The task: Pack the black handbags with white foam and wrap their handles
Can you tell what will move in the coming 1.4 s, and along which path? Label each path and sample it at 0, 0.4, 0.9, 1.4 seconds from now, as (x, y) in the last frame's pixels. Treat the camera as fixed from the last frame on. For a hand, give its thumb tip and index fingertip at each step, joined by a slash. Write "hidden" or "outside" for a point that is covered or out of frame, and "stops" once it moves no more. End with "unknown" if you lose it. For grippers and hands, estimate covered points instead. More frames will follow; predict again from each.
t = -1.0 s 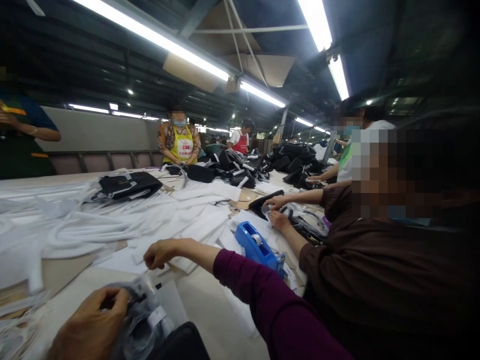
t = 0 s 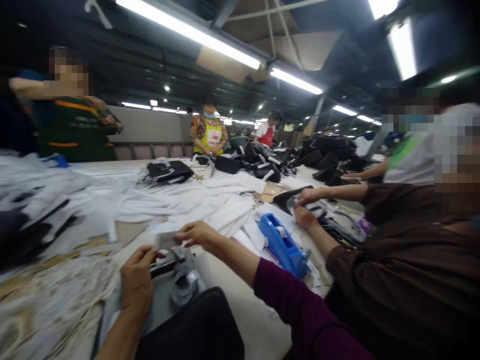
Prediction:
black handbag: (179, 320) (177, 346) stops
small white wrapping piece: (168, 240) (170, 245) (161, 251) (165, 246)
right hand: (176, 237)/(182, 236) (179, 243)/(180, 244) (171, 250)/(167, 254) (167, 257)/(166, 249)

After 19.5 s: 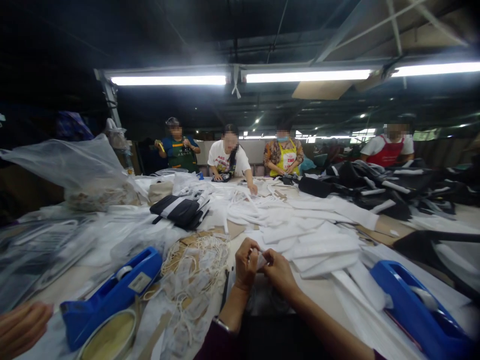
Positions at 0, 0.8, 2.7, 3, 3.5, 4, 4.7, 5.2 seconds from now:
black handbag: (269, 322) (282, 348) (280, 345) (283, 359) outside stops
translucent white strip: (259, 260) (263, 305) (267, 334) (270, 335) (263, 300) (265, 313) (272, 352) (273, 345)
left hand: (253, 248)/(258, 251) (260, 254)/(264, 265) (263, 266)/(264, 266) (266, 269)/(272, 268) (265, 348)/(274, 333) outside/(278, 354) outside outside
right hand: (262, 262)/(261, 262) (273, 312)/(262, 317) outside/(266, 352) outside/(267, 355) unknown

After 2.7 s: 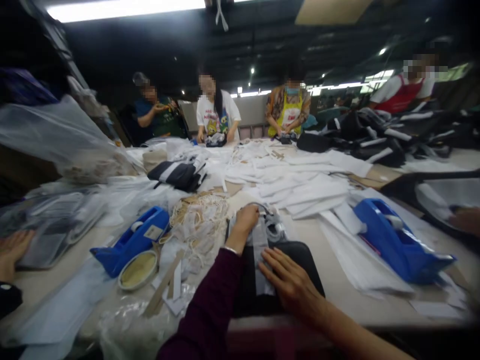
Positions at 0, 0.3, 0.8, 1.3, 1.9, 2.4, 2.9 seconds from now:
black handbag: (271, 265) (273, 272) (271, 281) stops
translucent white strip: (262, 260) (263, 260) (258, 238) (259, 246) (265, 268) (266, 264) (266, 261)
translucent white strip: (287, 350) (287, 350) hidden hidden hidden outside outside
left hand: (258, 216)/(260, 216) (260, 216)/(266, 216) (260, 268)/(267, 259) (261, 284)/(269, 270) (263, 293)/(273, 281) (267, 298)/(276, 284) (269, 293)/(275, 280)

